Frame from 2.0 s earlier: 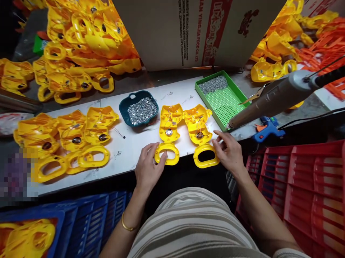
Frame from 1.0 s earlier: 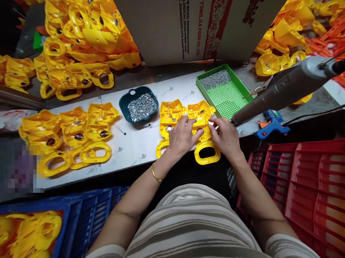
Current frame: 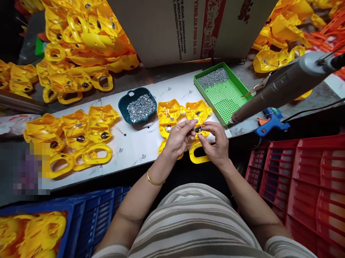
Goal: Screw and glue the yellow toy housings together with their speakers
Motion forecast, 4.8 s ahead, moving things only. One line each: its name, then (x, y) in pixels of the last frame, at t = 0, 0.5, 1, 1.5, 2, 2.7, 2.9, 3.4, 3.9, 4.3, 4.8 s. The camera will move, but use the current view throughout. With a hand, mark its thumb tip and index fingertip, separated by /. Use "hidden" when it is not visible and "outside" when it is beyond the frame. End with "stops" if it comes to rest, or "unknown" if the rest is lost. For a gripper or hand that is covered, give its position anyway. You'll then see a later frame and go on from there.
small round speaker: (198, 130) (197, 133) (198, 134) (199, 135) (195, 141) (194, 141) (197, 138) (199, 133) (196, 134) stops
left hand: (199, 121)/(197, 123) (199, 132)/(196, 129) (203, 136)/(198, 131) (180, 122)/(188, 113) (199, 130)/(196, 123) (197, 117)/(196, 121) (191, 114)/(192, 117) (182, 116)/(183, 111) (193, 139)/(193, 121) (192, 139)/(189, 122) (193, 140)/(190, 121)
right hand: (202, 136)/(203, 132) (201, 137)/(199, 131) (204, 138)/(199, 132) (203, 140)/(198, 135) (199, 146)/(194, 141) (199, 144)/(196, 140) (201, 141)/(198, 136) (200, 136)/(201, 132) (197, 135)/(199, 134) (196, 139)/(194, 136) (197, 138)/(196, 138)

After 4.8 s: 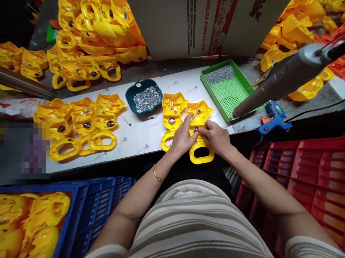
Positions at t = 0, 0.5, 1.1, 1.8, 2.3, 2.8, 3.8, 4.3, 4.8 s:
left hand: (196, 134)/(194, 116) (189, 133)/(185, 121) (191, 135)/(190, 135) (199, 134)/(197, 135) (199, 131)/(198, 132) (202, 128)/(203, 128) (204, 147)/(198, 156) (203, 145)/(200, 155) (176, 145)/(173, 138)
right hand: (200, 133)/(199, 134) (205, 133)/(201, 128) (209, 129)/(202, 126) (200, 135)/(199, 131) (200, 134)/(198, 132) (207, 130)/(205, 129) (207, 137)/(206, 136) (206, 141)/(203, 134) (187, 128)/(185, 126)

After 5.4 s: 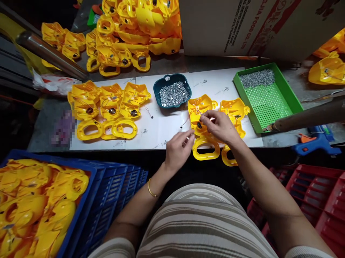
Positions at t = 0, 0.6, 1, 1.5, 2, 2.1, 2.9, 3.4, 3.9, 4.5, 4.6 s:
left hand: (196, 138)/(198, 133) (200, 121)/(196, 125) (197, 123)/(194, 125) (199, 132)/(195, 118) (197, 132)/(195, 119) (198, 132)/(195, 119) (198, 131)/(201, 117) (172, 128)/(174, 124) (191, 129)/(190, 128) (195, 134)/(195, 129) (193, 136)/(191, 129)
right hand: (200, 118)/(202, 125) (205, 126)/(203, 123) (204, 126)/(203, 122) (202, 127)/(202, 126) (204, 131)/(201, 127) (205, 130)/(203, 127) (207, 131)/(205, 133) (205, 128)/(203, 125) (201, 132)/(197, 133) (196, 130)/(196, 130) (201, 128)/(201, 129)

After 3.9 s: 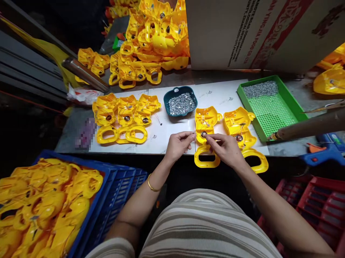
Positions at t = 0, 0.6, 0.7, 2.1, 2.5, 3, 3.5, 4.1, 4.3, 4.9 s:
yellow toy housing with handle: (206, 135) (207, 134) (206, 135) (206, 138) (206, 142) (204, 142) stops
left hand: (197, 135)/(196, 135) (201, 140)/(201, 136) (199, 142)/(197, 136) (201, 156)/(197, 155) (206, 142)/(201, 132) (202, 130)/(204, 127) (202, 127)/(203, 127) (204, 130)/(208, 123) (205, 128)/(207, 124) (205, 129)/(206, 128)
right hand: (206, 138)/(203, 140) (201, 137)/(202, 136) (206, 135)/(207, 135) (211, 153)/(207, 144) (214, 130)/(211, 122) (212, 128)/(209, 125) (206, 129)/(206, 125) (208, 126)/(207, 129) (208, 126)/(209, 130) (213, 129)/(209, 128)

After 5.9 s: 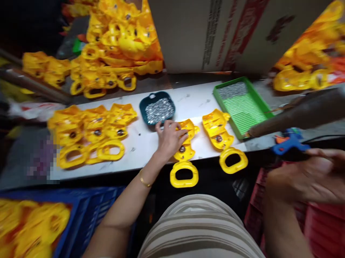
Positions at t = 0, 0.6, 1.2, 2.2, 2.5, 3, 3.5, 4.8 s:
yellow toy housing with handle: (184, 150) (184, 149) (184, 148) (186, 149) (184, 149) (185, 150) (185, 150) (176, 147)
gray electric screwdriver: (305, 111) outside outside (301, 92) (273, 91) (222, 92) (215, 95) outside
left hand: (186, 134)/(187, 133) (186, 131)/(187, 132) (185, 131)/(186, 133) (187, 133)/(187, 133) (187, 135)/(187, 133) (187, 135)/(187, 134) (187, 135)/(186, 135) (218, 128)/(219, 128)
right hand: (295, 141)/(316, 127) (312, 93)/(302, 87) (313, 96)/(309, 95) unknown

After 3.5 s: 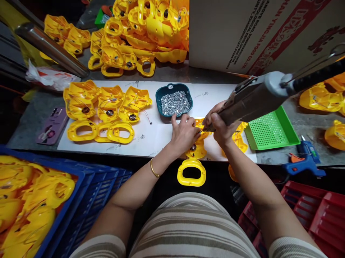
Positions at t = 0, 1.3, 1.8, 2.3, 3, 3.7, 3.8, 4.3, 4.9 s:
yellow toy housing with handle: (238, 145) (239, 146) (239, 149) (236, 149) (236, 148) (236, 149) (235, 149) (232, 150) (232, 150)
gray electric screwdriver: (251, 100) outside hidden hidden outside outside outside outside outside
left hand: (200, 133)/(199, 133) (235, 133)/(234, 133) (242, 137)/(239, 134) (240, 136)/(242, 132) (241, 135)/(243, 132) (240, 134)/(242, 131) (239, 134)/(241, 130) (239, 136)/(239, 135) (239, 136)/(236, 137)
right hand: (212, 115)/(214, 113) outside unknown

